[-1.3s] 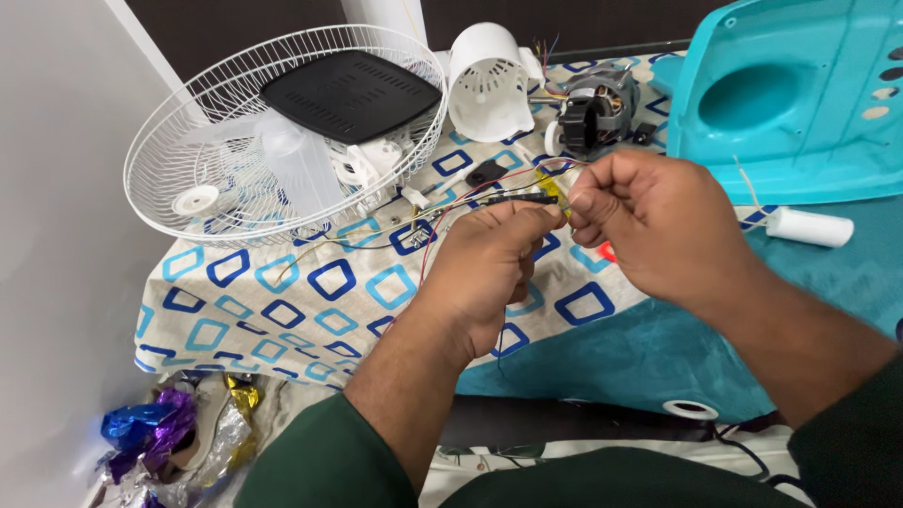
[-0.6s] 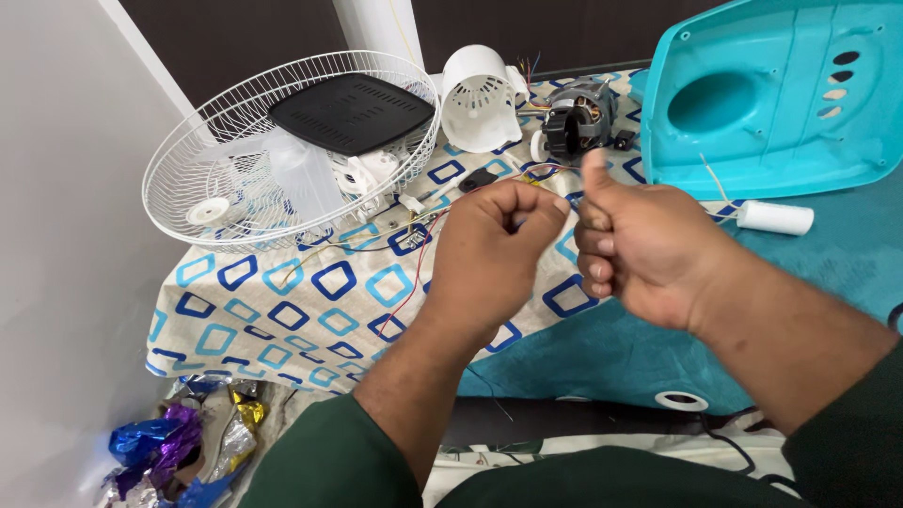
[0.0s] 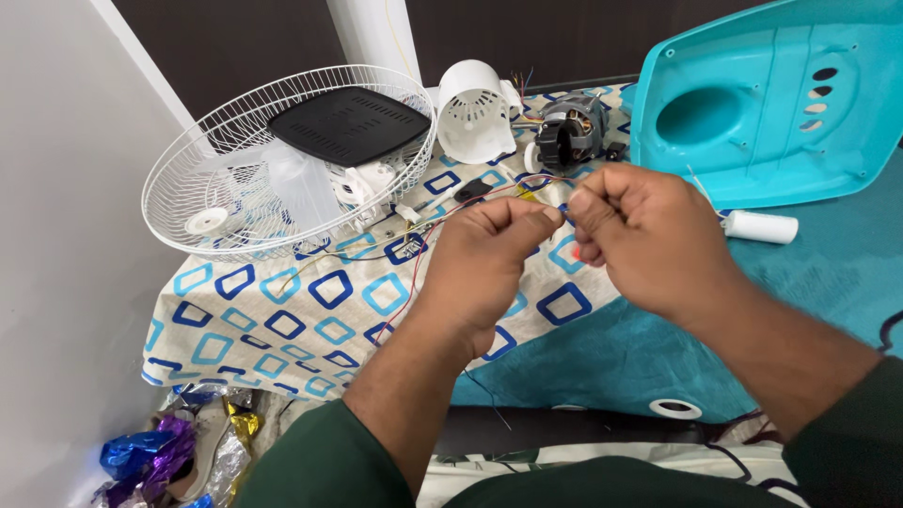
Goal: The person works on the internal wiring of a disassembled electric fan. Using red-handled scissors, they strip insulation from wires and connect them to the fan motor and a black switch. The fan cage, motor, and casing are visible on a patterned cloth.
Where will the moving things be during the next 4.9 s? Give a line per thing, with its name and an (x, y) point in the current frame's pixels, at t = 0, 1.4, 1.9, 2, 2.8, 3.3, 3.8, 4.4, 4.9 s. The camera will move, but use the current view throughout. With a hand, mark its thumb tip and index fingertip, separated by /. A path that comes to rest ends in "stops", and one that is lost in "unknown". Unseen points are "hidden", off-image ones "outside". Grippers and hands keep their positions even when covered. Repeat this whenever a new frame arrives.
thin blue wire: (564, 214) (556, 218) (526, 257) (528, 256) (619, 192) (615, 201) (614, 200) (617, 194) (620, 194)
metal fan motor: (570, 135) (570, 135) (570, 135) (570, 135) (570, 135) (572, 121) (574, 115) (580, 118) (574, 123)
left hand: (554, 213)/(561, 224) (547, 232)/(542, 227) (503, 193)/(522, 200) (504, 190)/(518, 199) (518, 99)/(522, 105) (545, 120)/(540, 99) (560, 166)/(531, 139) (552, 140)/(549, 131) (534, 125)/(531, 133)
right hand: (573, 196)/(571, 218) (577, 206)/(583, 238) (534, 275)/(541, 231) (536, 271)/(543, 224) (610, 206)/(599, 211) stops

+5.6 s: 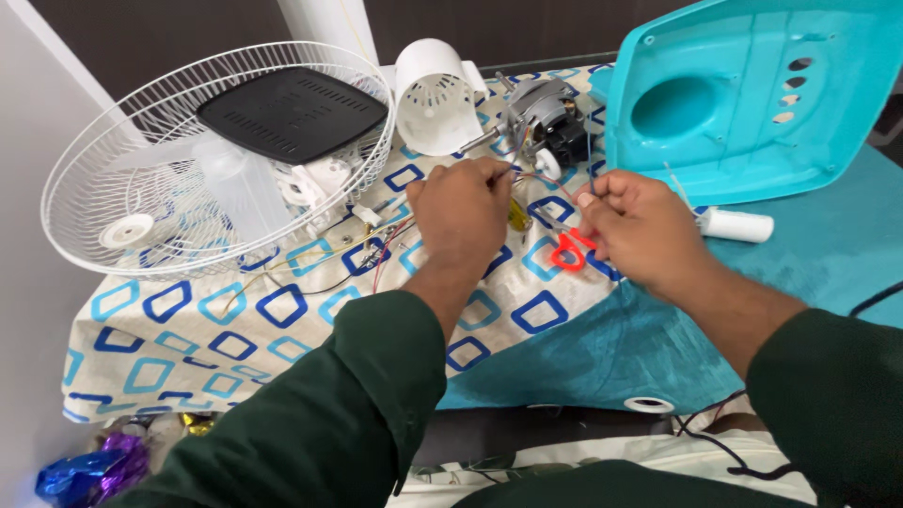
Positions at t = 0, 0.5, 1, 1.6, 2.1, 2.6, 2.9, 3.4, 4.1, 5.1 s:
thin blue wire: (604, 254) (581, 266) (597, 267) (587, 296) (587, 297) (589, 297) (591, 298) (586, 298) (493, 213) (531, 70)
left hand: (510, 176)/(506, 175) (512, 176)/(510, 171) (505, 171)/(499, 169) (520, 195)/(521, 186) (516, 189)/(516, 157) (518, 199)/(525, 173) (523, 186)/(519, 157) (520, 142)/(512, 115) (343, 176)/(358, 182) (175, 233)/(186, 247)
right hand: (576, 198)/(573, 205) (526, 152)/(524, 127) (546, 128)/(547, 134) (542, 166)/(539, 163) (540, 171)/(531, 150) (540, 175)/(526, 161) (543, 174)/(529, 153) (523, 164)/(532, 182) (511, 234)/(524, 236) (591, 67)/(572, 121)

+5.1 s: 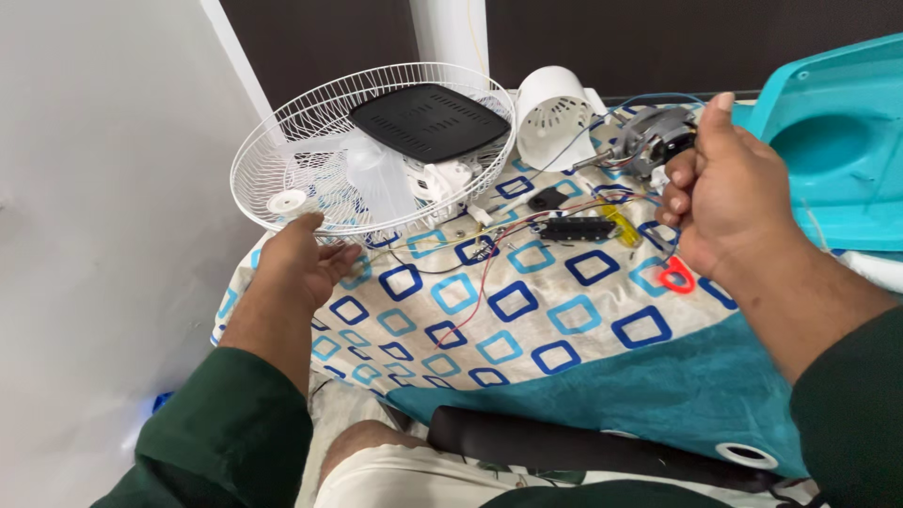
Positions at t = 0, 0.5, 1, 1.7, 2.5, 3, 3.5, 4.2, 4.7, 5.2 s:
thin blue wire: (663, 96) (680, 53) (468, 149) (458, 140) (465, 140) (462, 136) (538, 134) outside outside outside
black plastic cover plate: (429, 121) (429, 121) (430, 116) (317, 134) (311, 143) stops
white perforated motor bracket: (442, 181) (442, 181) (442, 181) (442, 181) (432, 152) (448, 131) (461, 153) (446, 161) stops
turquoise plastic fan base: (840, 148) (840, 148) (840, 148) (840, 148) (840, 148) (840, 148) (840, 148) (840, 148) outside outside
left hand: (317, 216)/(318, 230) (376, 177)/(355, 144) (403, 159)/(401, 145) (377, 186)/(364, 135) (416, 145)/(400, 76) (428, 137)/(422, 90) (456, 146)/(436, 116) (657, 201)/(644, 189) (743, 190)/(730, 148) (884, 137)/outside
right hand: (727, 95)/(699, 145) (666, 96)/(700, 109) (492, 226)/(485, 177) (477, 229)/(477, 186) (478, 224)/(486, 185) (474, 228)/(484, 187) (514, 194)/(535, 143) outside outside outside

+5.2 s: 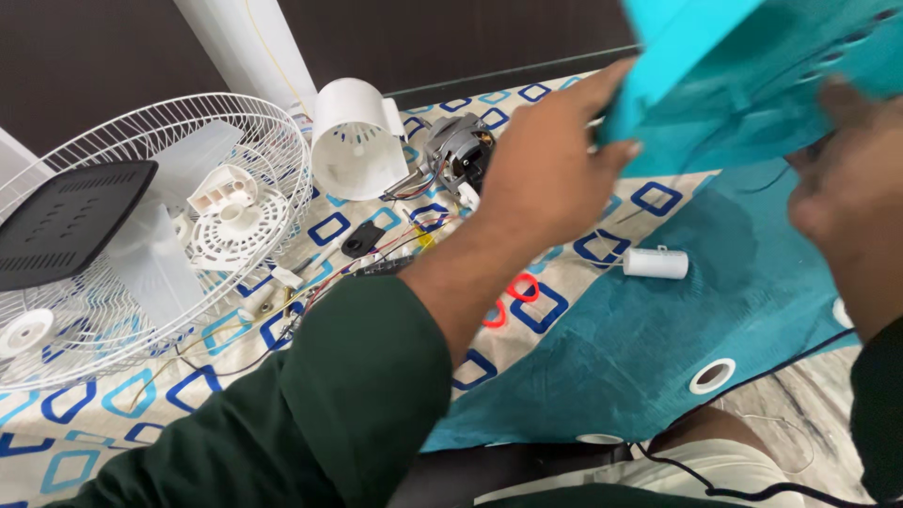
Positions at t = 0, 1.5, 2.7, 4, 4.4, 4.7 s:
thin blue wire: (769, 106) (554, 185) (508, 201) (497, 199) (507, 198) (512, 200)
black plastic cover plate: (68, 222) (68, 222) (68, 222) outside outside outside
white perforated motor bracket: (237, 217) (237, 217) (237, 217) outside outside (72, 144)
white wire fan cage: (141, 237) (141, 237) (151, 220) outside outside (8, 166)
turquoise plastic fan base: (748, 71) (617, 154) stops
left hand: (639, 148)/(642, 52) (232, 323)/(217, 333) (44, 336)/(61, 318) outside outside outside
right hand: (826, 82)/(820, 69) (482, 285)/(517, 278) (441, 288)/(465, 290) stops

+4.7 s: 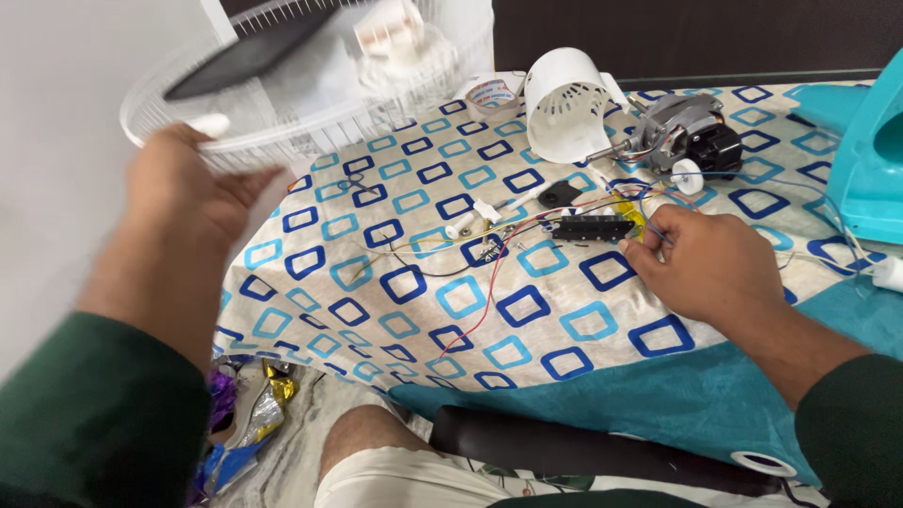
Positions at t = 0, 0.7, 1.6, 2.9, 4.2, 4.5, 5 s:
thin blue wire: (741, 176) (741, 177) (699, 221) (643, 301) (694, 295) (682, 302) (575, 315)
black plastic cover plate: (254, 54) (313, 133) stops
white perforated motor bracket: (401, 54) (459, 145) stops
white wire fan cage: (308, 78) (360, 144) (369, 149) stops
left hand: (198, 126)/(226, 128) (305, 229)/(311, 232) (468, 244)/(483, 242) (479, 312)/(449, 337) (480, 260)/(488, 265) (488, 260)/(494, 276) (551, 235)/(552, 244)
right hand: (626, 252)/(655, 260) (623, 254)/(651, 260) (625, 268)/(632, 271) (796, 294)/(796, 314) (794, 258)/(793, 314) (816, 255)/(815, 307) (712, 354)/(697, 341)

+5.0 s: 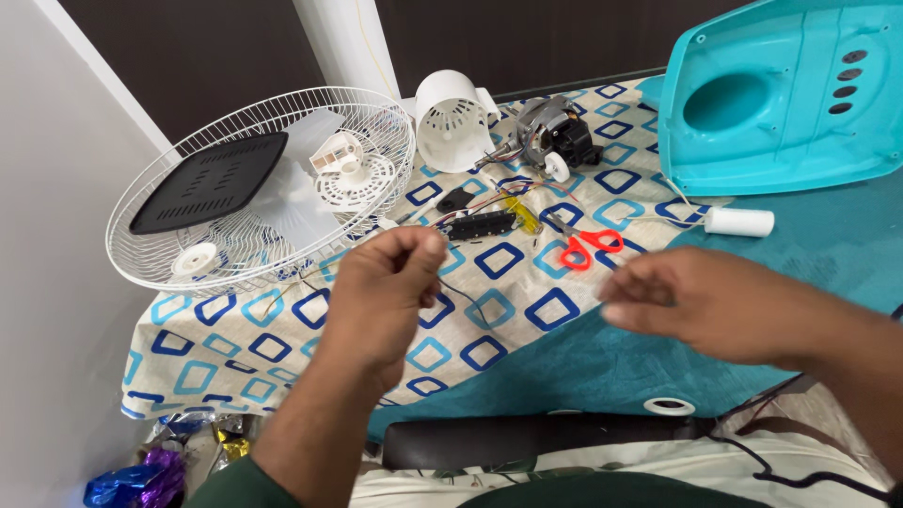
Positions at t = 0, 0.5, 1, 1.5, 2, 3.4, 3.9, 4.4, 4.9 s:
thin blue wire: (477, 308) (537, 314) (549, 321) (551, 319) (550, 316) (501, 283) (517, 331) (523, 339) (524, 339)
left hand: (441, 240)/(446, 248) (485, 235)/(477, 224) (530, 256)/(547, 268) (521, 255)/(519, 268) (518, 236)/(511, 255) (490, 200)/(488, 205) (514, 145)/(508, 142) (522, 142)/(518, 140) (523, 143)/(517, 145)
right hand: (601, 319)/(595, 311) (529, 307)/(527, 325) (538, 306)/(542, 336) (542, 307)/(546, 335) (535, 296)/(534, 319) (515, 165)/(517, 156) (533, 143)/(535, 139) (537, 140)/(540, 144) (537, 142)/(538, 154)

